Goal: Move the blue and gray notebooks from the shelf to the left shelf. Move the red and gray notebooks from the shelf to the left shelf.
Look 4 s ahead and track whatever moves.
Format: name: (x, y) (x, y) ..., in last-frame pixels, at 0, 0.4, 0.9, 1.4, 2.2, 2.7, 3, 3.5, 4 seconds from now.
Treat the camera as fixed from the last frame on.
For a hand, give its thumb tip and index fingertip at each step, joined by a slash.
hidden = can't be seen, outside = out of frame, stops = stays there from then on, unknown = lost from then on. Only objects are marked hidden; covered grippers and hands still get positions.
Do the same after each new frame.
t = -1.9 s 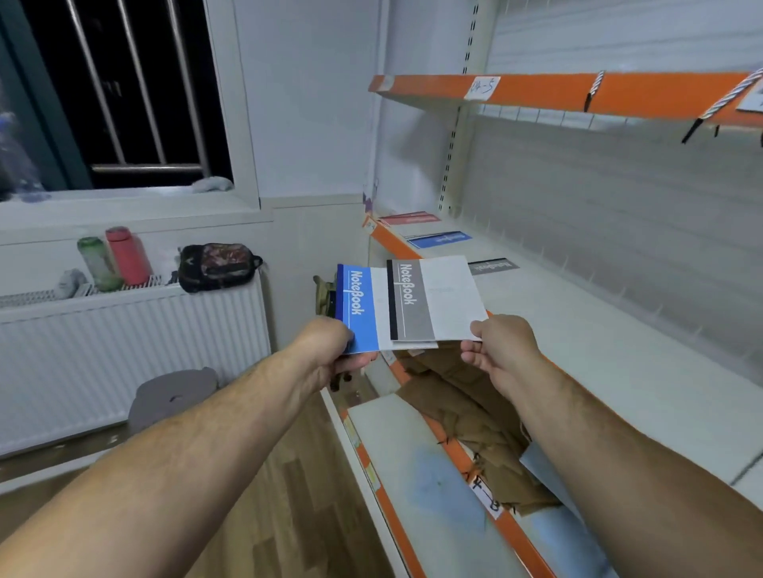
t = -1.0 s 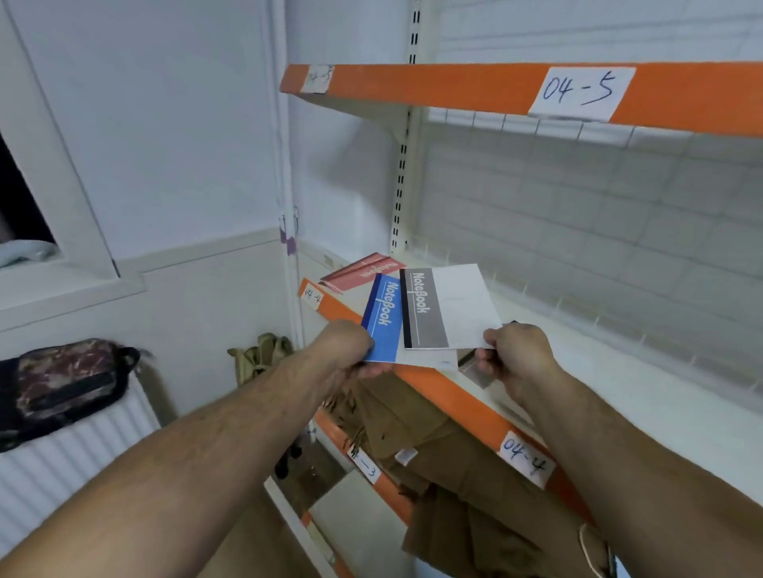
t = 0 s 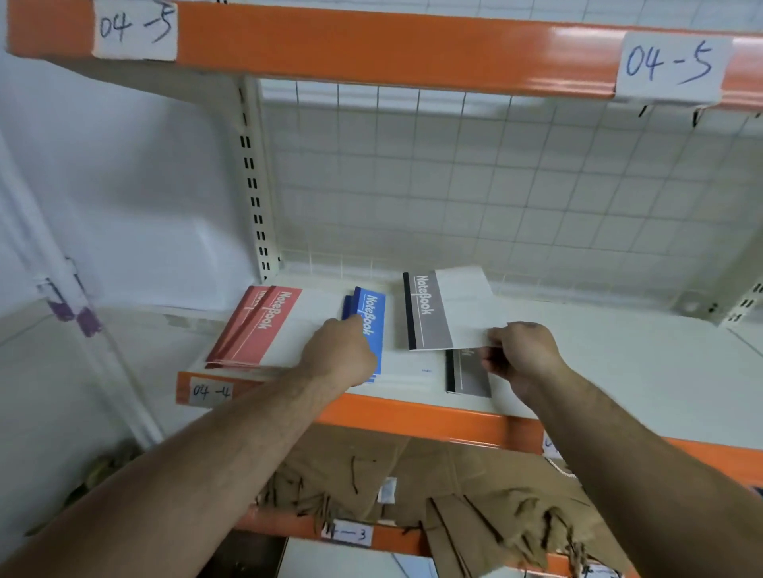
gray and white notebook: (452, 309) (457, 317) (517, 326) (521, 355) (520, 354) (520, 354) hidden hidden hidden
left hand: (361, 350)/(357, 332) (360, 351)/(347, 334) (433, 320)/(429, 291) (453, 340)/(437, 303) (600, 358)/(586, 317) outside outside outside outside
right hand: (492, 339)/(488, 336) (503, 350)/(496, 346) (556, 359)/(547, 354) (551, 380)/(551, 386) (615, 375)/(637, 344) outside outside outside outside

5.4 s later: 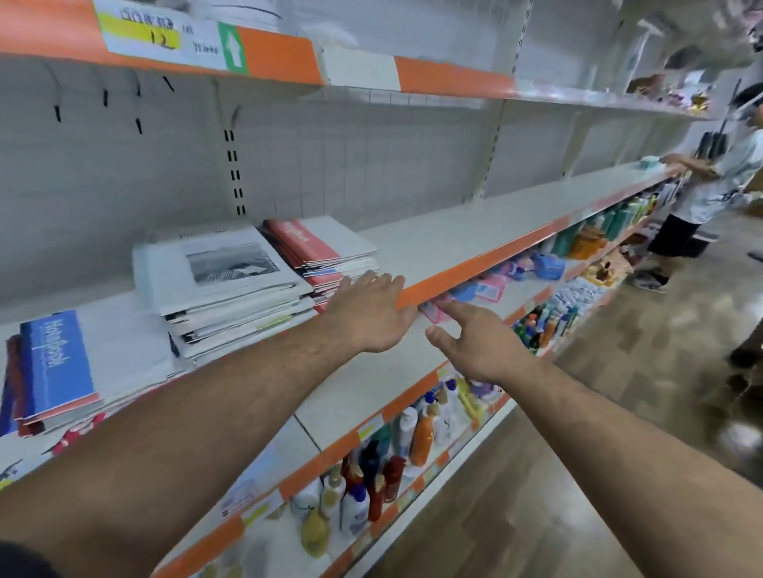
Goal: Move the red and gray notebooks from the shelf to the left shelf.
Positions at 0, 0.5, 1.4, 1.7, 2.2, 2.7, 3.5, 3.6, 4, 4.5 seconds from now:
red and white notebook: (320, 238) (320, 238) (336, 236) (342, 235) (334, 237) (297, 246) (320, 249) (321, 249) (341, 250) (270, 270)
gray and white notebook: hidden hidden hidden hidden hidden (338, 230) (358, 230) (360, 231) (383, 232) (370, 229)
left hand: (412, 302)/(400, 276) (367, 231)/(345, 222) (356, 239)/(332, 242) (346, 228)/(328, 239) (333, 237)/(340, 238) (297, 253)/(299, 240) (314, 251)/(317, 238) (316, 253)/(318, 240) (334, 264)/(336, 250) (293, 307)/(292, 283)
right hand: (427, 327)/(438, 298) (380, 231)/(383, 233) (371, 237)/(385, 234) (377, 234)/(376, 236) (374, 235)/(372, 239) (352, 242)/(370, 246) (393, 237)/(387, 237) (397, 239)/(386, 241) (420, 251)/(409, 245) (417, 250)/(399, 243)

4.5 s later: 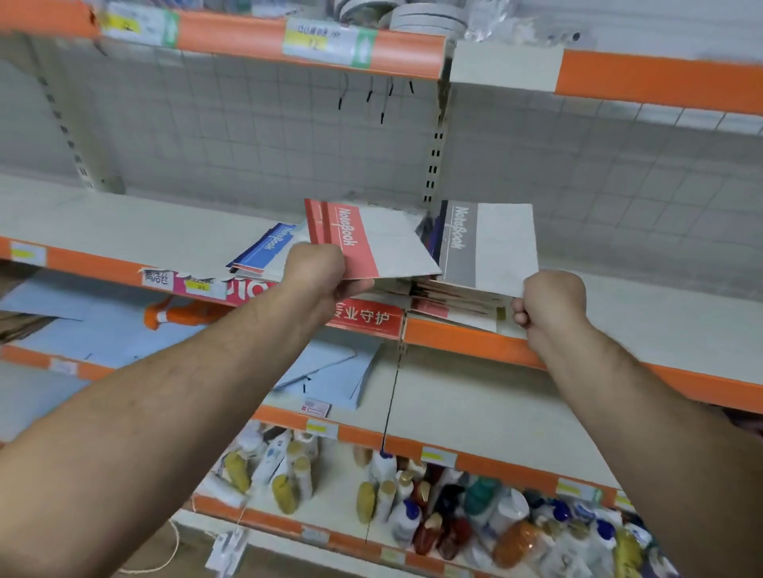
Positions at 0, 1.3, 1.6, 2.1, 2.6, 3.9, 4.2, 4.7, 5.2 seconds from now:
red and white notebook: (370, 241) outside outside outside outside outside outside outside outside
gray and white notebook: (489, 248) outside outside outside outside outside outside outside outside
left hand: (339, 267)/(351, 250) outside outside outside outside outside outside outside outside
right hand: (535, 295)/(521, 278) (30, 299)/(1, 294) outside outside outside outside outside outside outside

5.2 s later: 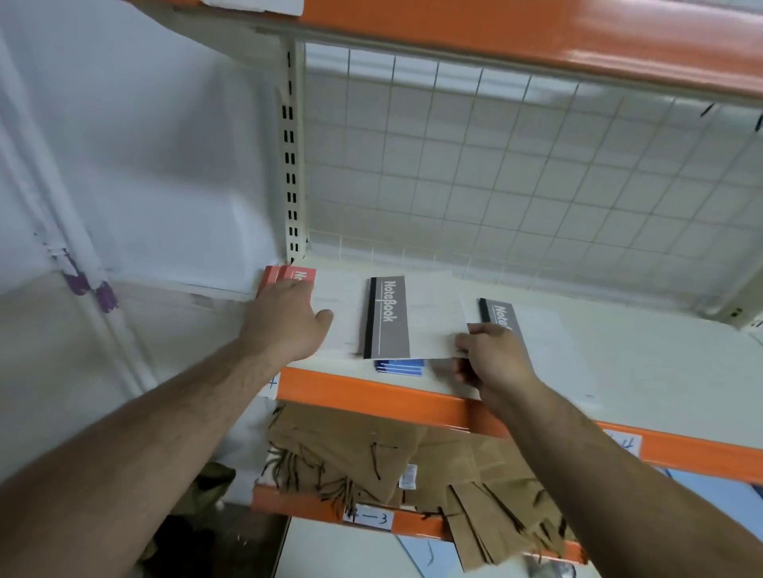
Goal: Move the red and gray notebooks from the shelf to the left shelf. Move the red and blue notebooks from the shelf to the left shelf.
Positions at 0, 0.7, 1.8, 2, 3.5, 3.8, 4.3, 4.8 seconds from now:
gray and white notebook: (415, 317) (594, 360) (566, 350) (566, 350) hidden hidden hidden hidden
left hand: (327, 306)/(308, 288) (500, 344)/(469, 309) (545, 345)/(523, 309) (597, 365)/(575, 323) outside outside outside outside
right hand: (461, 345)/(458, 336) (616, 384)/(607, 387) (600, 361)/(607, 355) (634, 393)/(658, 368) outside outside outside outside

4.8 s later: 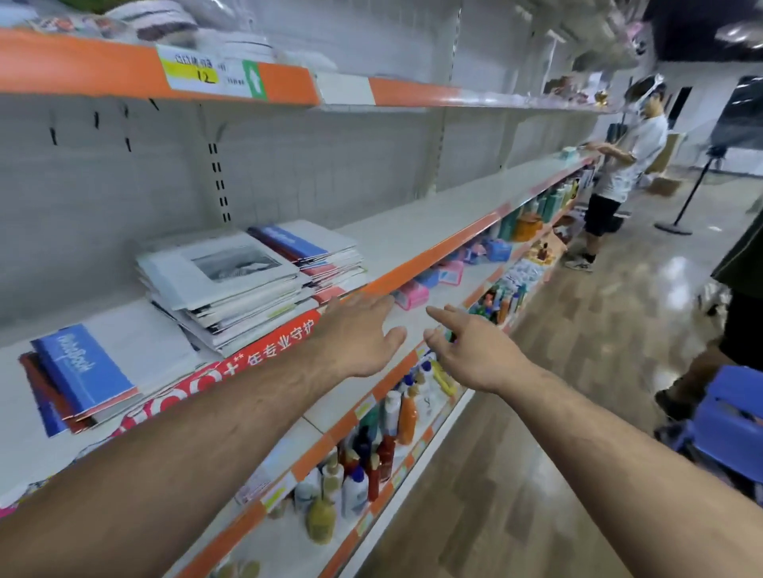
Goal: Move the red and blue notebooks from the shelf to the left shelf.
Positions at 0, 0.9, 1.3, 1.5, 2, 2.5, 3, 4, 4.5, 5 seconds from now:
blue and white notebook: (304, 238) (304, 238) (312, 239) (320, 233) (325, 233) (328, 230) (333, 226) (360, 238) (366, 239) (338, 313)
red and white notebook: hidden hidden hidden (306, 224) (306, 224) (309, 224) (320, 224) (339, 244) (355, 248) (360, 347)
left hand: (405, 324)/(392, 290) (331, 233)/(314, 239) (331, 243)/(314, 251) (333, 240)/(312, 244) (332, 238)/(317, 242) (336, 234)/(319, 236) (332, 226)/(320, 232) (345, 251)/(346, 242) (356, 259)/(360, 253) (379, 383)/(383, 360)
right hand: (423, 329)/(427, 304) (342, 222)/(359, 231) (343, 238)/(359, 236) (357, 229)/(355, 231) (351, 233)/(351, 232) (353, 230)/(354, 230) (361, 225)/(360, 222) (396, 241)/(392, 242) (407, 242)/(397, 241) (394, 298)/(399, 300)

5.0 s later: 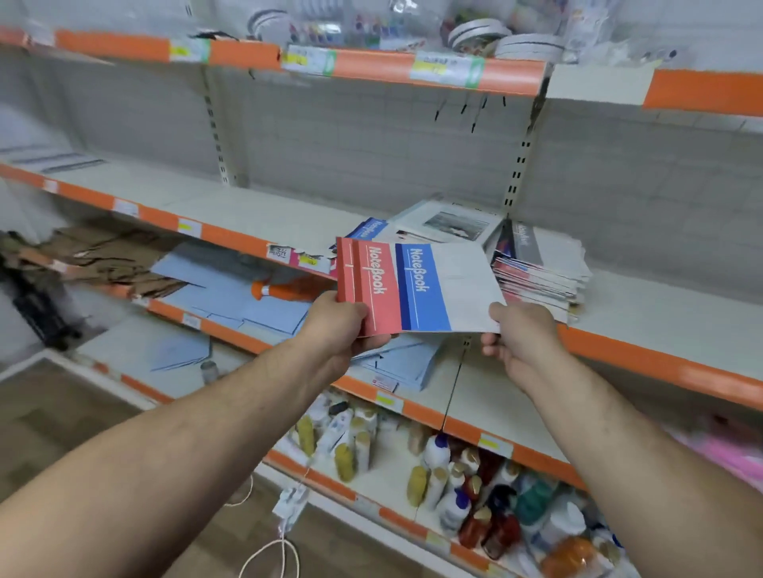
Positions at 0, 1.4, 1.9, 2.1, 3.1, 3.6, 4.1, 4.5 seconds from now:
blue and white notebook: (448, 287) (50, 214) (7, 187) outside outside (20, 137) stops
red and white notebook: (387, 287) outside outside outside outside (1, 141) (12, 145) (18, 151)
left hand: (364, 309)/(372, 294) outside outside outside outside outside outside outside
right hand: (490, 309)/(485, 310) (92, 223)/(81, 224) (46, 195)/(34, 194) (23, 187)/(13, 187) (18, 148)/(11, 150) (33, 146)/(28, 144) (24, 148)/(18, 146) (26, 151)/(21, 148)

